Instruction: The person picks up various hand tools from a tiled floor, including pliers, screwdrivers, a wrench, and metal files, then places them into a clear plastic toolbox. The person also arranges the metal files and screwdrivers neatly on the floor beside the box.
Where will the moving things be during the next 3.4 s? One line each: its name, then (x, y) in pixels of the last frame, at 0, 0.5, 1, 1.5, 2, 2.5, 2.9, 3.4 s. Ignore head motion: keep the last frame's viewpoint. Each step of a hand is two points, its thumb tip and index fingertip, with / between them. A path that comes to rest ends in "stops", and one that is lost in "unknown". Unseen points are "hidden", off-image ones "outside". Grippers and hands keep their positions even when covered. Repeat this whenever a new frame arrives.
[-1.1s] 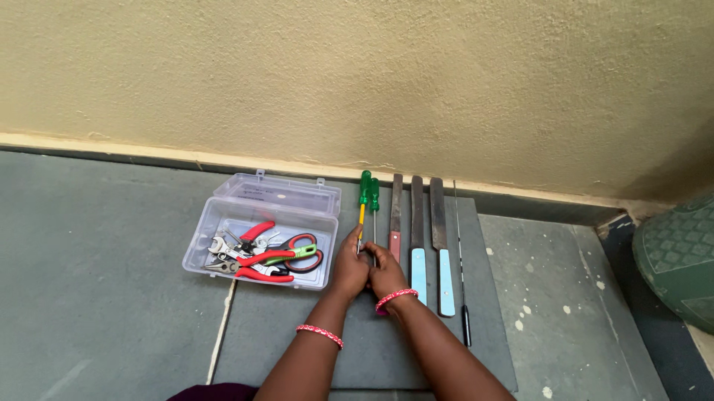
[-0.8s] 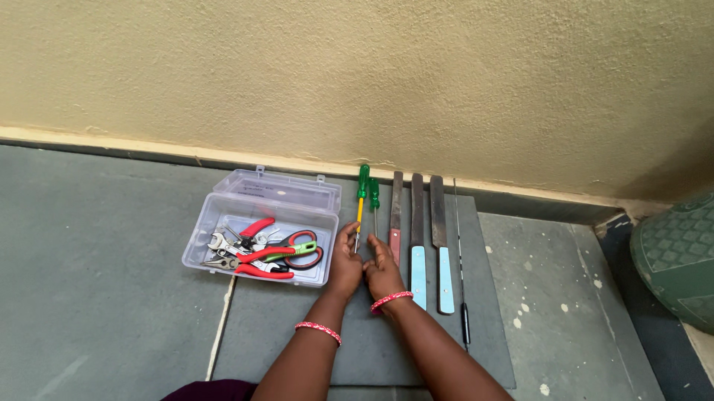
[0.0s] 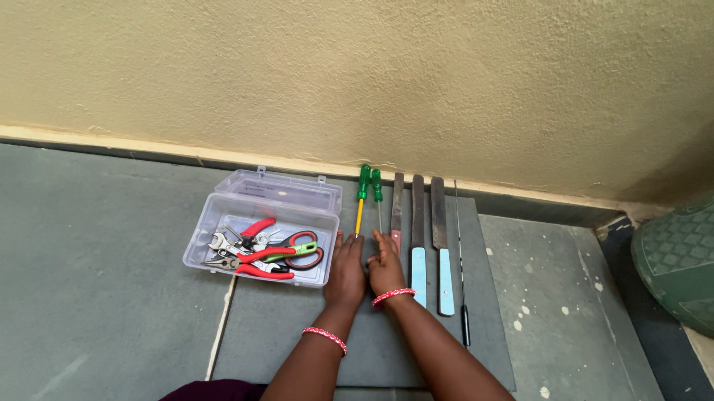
right hand: (375, 261)/(374, 228) (373, 264)/(369, 240) (372, 257)/(372, 237) (372, 256)/(372, 242) stops

